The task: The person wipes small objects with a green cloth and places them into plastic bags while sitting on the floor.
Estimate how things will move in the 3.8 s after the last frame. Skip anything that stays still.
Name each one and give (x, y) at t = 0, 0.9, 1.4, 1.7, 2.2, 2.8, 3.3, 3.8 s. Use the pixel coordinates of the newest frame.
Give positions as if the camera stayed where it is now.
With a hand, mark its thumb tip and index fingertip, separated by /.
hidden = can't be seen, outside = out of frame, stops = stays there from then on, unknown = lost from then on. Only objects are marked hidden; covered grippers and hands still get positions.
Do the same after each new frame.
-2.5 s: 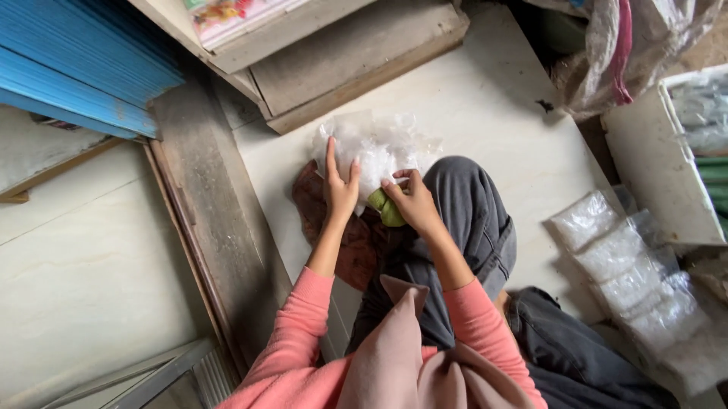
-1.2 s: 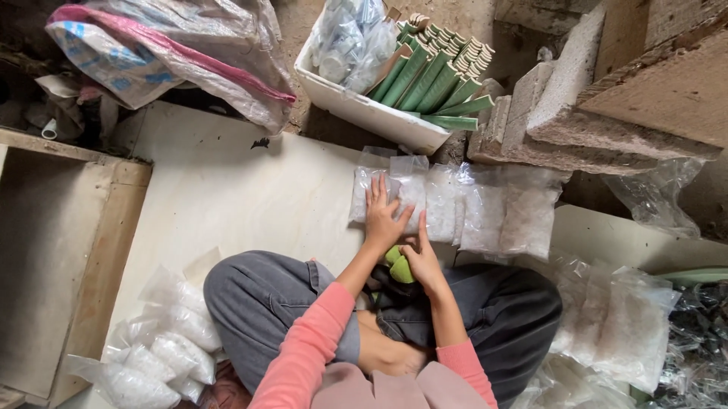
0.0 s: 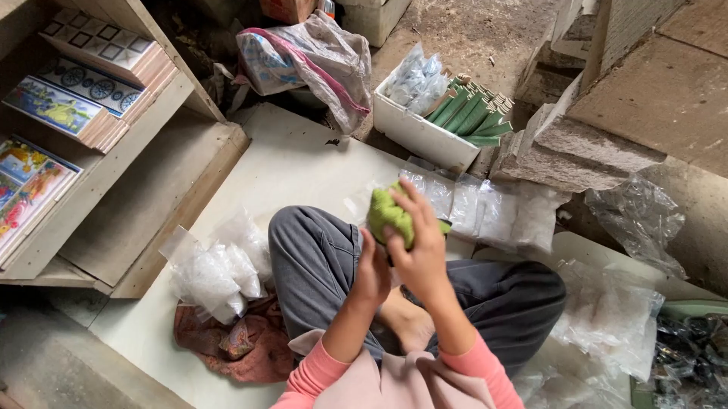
green cloth with black trim: (390, 216) (409, 212) (446, 233) (439, 234) (474, 241) (428, 270) (403, 302) (411, 280)
small clear bag of white pieces: (362, 207) (383, 249) (393, 252) (397, 265) (414, 264) (395, 258) hidden hidden
left hand: (363, 222)/(394, 208) (379, 256)/(402, 242) (379, 251)/(401, 229) (395, 255)/(397, 256) (411, 253)/(415, 258) (382, 239)/(401, 236) (383, 235)/(402, 227) (372, 242)/(395, 263)
right hand: (391, 226)/(392, 190) (403, 220)/(408, 202) (449, 234)/(444, 211) (402, 251)/(423, 210) (442, 226)/(452, 229) (454, 238)/(470, 222) (412, 266)/(420, 240) (421, 237)/(409, 224)

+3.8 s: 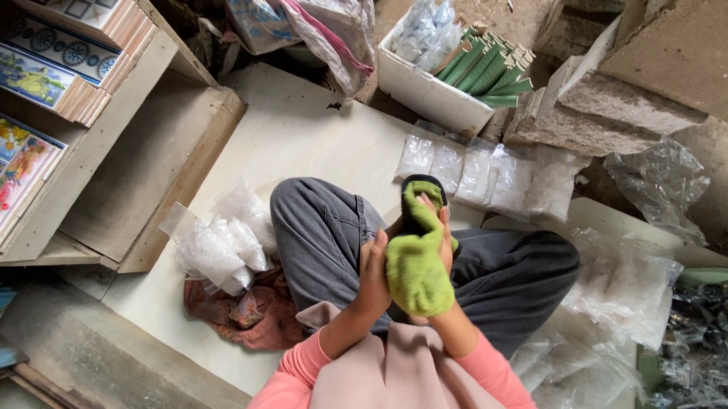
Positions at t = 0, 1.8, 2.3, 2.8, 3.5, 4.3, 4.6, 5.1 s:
green cloth with black trim: (419, 256) (465, 236) (463, 263) (421, 255) (412, 245) (443, 234) (468, 233) (468, 231)
small clear bag of white pieces: hidden hidden (392, 218) (394, 190) (396, 197) (398, 203) (390, 227) (385, 223)
left hand: (377, 220)/(402, 242) (410, 219)/(423, 188) (367, 201)/(377, 169) (367, 208)/(368, 172) (366, 253)/(358, 193) (324, 188)/(331, 153) (364, 230)/(374, 184) (372, 213)/(378, 191)
right hand: (429, 210)/(417, 197) (437, 207)/(442, 199) (450, 268)/(460, 263) (437, 245)/(448, 236) (398, 236)/(407, 218) (451, 214)/(430, 204) (457, 202)/(432, 203) (427, 205)/(439, 217)

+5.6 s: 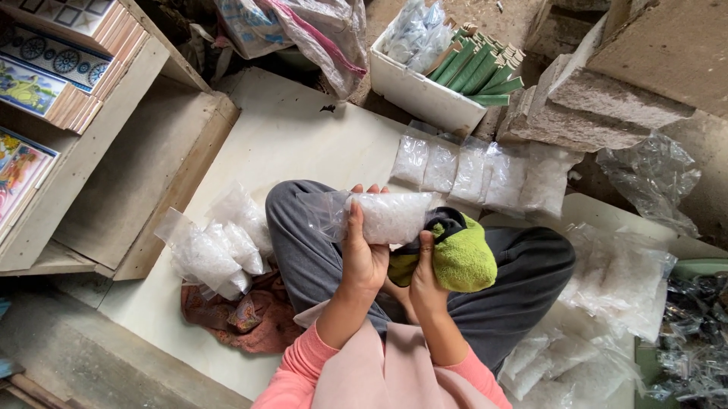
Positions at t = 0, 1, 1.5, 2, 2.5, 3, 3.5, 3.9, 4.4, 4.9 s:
green cloth with black trim: (455, 253) (419, 247) (468, 230) (426, 249) (431, 246) (314, 261) (275, 291) (299, 257) (456, 184) (437, 166)
small clear bag of white pieces: (379, 217) (368, 202) (419, 187) (386, 209) (370, 217) (244, 258) (242, 310) (237, 312) stops
left hand: (353, 205)/(358, 187) (327, 199)/(339, 164) (388, 232)/(347, 166) (369, 212)/(399, 177) (320, 203)/(364, 163) (187, 249)/(207, 218) (210, 310)/(209, 310) (196, 302)/(167, 311) (374, 153)/(376, 138) (414, 150)/(408, 139)
right hand: (424, 229)/(434, 226) (369, 270)/(384, 215) (430, 220)/(458, 197) (390, 248)/(413, 224) (399, 248)/(412, 226) (292, 262)/(302, 246) (257, 316)/(264, 302) (295, 274)/(294, 257) (426, 186)/(444, 178) (409, 166)/(425, 170)

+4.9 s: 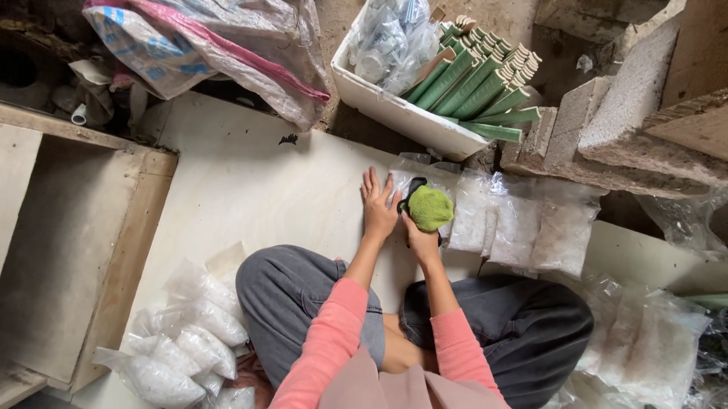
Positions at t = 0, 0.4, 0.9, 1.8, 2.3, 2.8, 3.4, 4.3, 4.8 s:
green cloth with black trim: (429, 207) (417, 242) (438, 304) (431, 367) (417, 380) outside (440, 358) (448, 374) (439, 402)
small clear bag of white pieces: (400, 185) (402, 202) (387, 281) (360, 383) (351, 384) (347, 383) outside (381, 394) outside
left hand: (399, 192)/(391, 175) (390, 211)/(379, 191) (368, 290)/(364, 273) (319, 367)/(342, 371) (368, 402)/(318, 330) (349, 386)/(391, 354) outside/(386, 387) (388, 405)/(391, 383) (392, 382)/(403, 379)
right hand: (396, 214)/(415, 208) (388, 257)/(402, 241) (406, 316)/(413, 283) (415, 376)/(396, 345) (392, 355)/(402, 344) outside/(394, 370) (411, 374)/(410, 334) (434, 380)/(447, 365) outside/(422, 404)

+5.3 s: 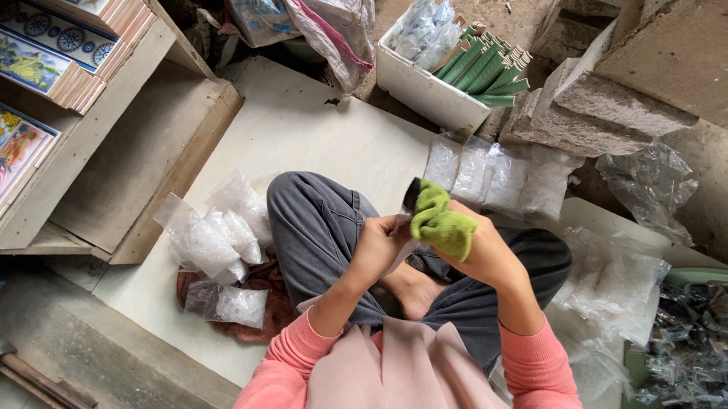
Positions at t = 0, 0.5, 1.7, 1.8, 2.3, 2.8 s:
green cloth with black trim: (440, 220) (447, 216) (439, 226) (444, 226) (443, 219) (449, 187)
small clear bag of white pieces: (403, 243) (401, 243) (398, 260) (395, 266) (398, 254) (399, 218)
left hand: (418, 226)/(423, 227) (417, 222)/(422, 217) (422, 237)/(420, 251) (426, 233)/(417, 248) (428, 223)/(412, 244) (421, 186)/(420, 208)
right hand: (427, 235)/(428, 218) (431, 234)/(435, 217) (430, 256)/(420, 226) (427, 255)/(419, 223) (433, 245)/(420, 231) (439, 224)/(424, 204)

